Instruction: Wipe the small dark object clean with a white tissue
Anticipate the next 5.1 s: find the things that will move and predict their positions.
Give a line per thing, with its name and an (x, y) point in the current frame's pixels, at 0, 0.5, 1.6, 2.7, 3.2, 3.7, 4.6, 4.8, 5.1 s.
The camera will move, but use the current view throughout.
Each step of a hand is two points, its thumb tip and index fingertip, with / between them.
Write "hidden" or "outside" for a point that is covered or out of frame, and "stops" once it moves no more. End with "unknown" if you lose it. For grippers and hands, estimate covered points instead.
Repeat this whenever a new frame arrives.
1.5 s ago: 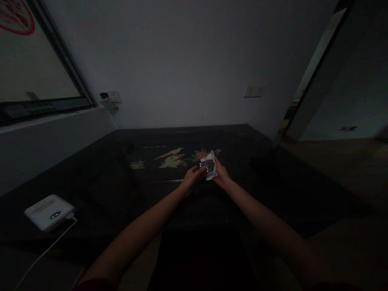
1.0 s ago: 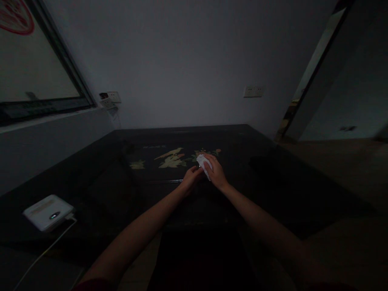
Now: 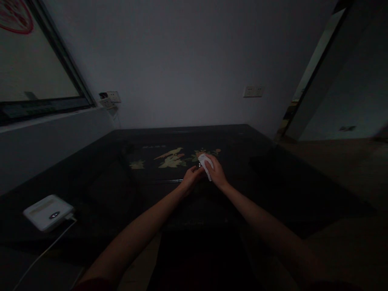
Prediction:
right hand: (206, 161)/(204, 156) (211, 158)/(208, 160) (211, 157)/(208, 158) (209, 157)/(207, 157) (215, 155)/(208, 158) (208, 159)/(204, 155) (213, 155)/(207, 156) (203, 163)/(201, 157) (208, 158)/(205, 157)

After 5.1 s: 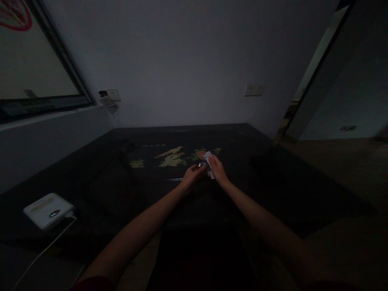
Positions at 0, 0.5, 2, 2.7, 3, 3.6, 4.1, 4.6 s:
small dark glass cup: (204, 166) (201, 165) (199, 165) (191, 166) stops
white tissue: (209, 163) (207, 160) (206, 165) (198, 168) (196, 166) (200, 164) (194, 170) (198, 164)
left hand: (206, 166)/(204, 166) (207, 167)/(205, 166) (196, 161)/(193, 162) (188, 160)/(194, 159) (187, 160)/(195, 158) (186, 158)/(191, 156) (188, 161)/(195, 159) (191, 160)/(197, 158)
right hand: (209, 157)/(205, 156) (207, 159)/(203, 156) (201, 165)/(201, 158) (196, 174)/(195, 158) (196, 178)/(193, 157) (207, 171)/(196, 157) (202, 176)/(187, 165) (204, 171)/(193, 158)

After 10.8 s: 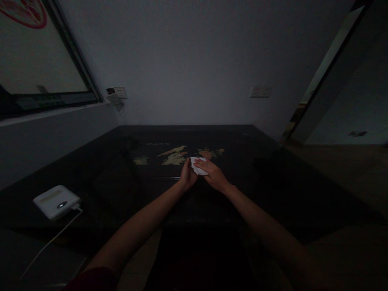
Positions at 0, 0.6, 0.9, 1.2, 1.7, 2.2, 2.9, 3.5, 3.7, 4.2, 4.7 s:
small dark glass cup: (192, 166) (198, 165) (197, 168) (192, 167) (197, 167) (196, 164) (201, 169) (191, 166) (190, 162) (199, 164) (200, 169)
white tissue: (198, 166) (202, 159) (200, 162) (198, 164) (200, 160) (201, 158) (202, 160) (196, 164) (198, 161) (206, 157) (201, 162)
left hand: (190, 159)/(197, 157) (194, 160)/(201, 159) (195, 161)/(200, 159) (190, 159)/(195, 158) (194, 160)/(200, 159) (192, 159)/(198, 158) (199, 163)/(204, 163) (190, 160)/(195, 157) (187, 158)/(192, 156) (192, 159)/(201, 156) (199, 162)/(205, 160)
right hand: (203, 173)/(192, 163) (205, 167)/(198, 157) (202, 170)/(193, 161) (201, 172)/(192, 163) (202, 168)/(195, 159) (203, 166)/(196, 158) (205, 167)/(197, 159) (199, 174)/(190, 164) (201, 170)/(193, 160) (208, 161)/(202, 153) (202, 169)/(195, 160)

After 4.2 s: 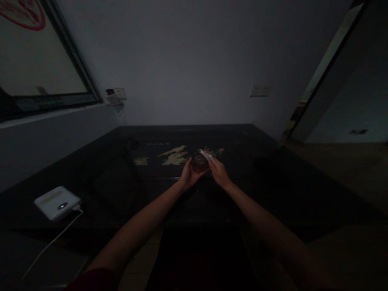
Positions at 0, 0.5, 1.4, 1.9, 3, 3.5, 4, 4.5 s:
white tissue: (206, 156) (201, 162) (201, 160) (197, 165) (204, 157) (197, 164) (202, 160) (207, 156)
left hand: (192, 158)/(201, 156) (199, 161)/(205, 160) (188, 159)/(194, 154) (193, 160)/(201, 156) (189, 159)/(198, 156) (189, 159)/(196, 156) (200, 160)/(202, 157) (195, 160)/(201, 157)
right hand: (208, 161)/(203, 152) (203, 168)/(195, 160) (204, 169)/(196, 157) (199, 174)/(191, 162) (205, 164)/(199, 156) (200, 172)/(192, 161) (204, 166)/(196, 158) (208, 160)/(202, 154)

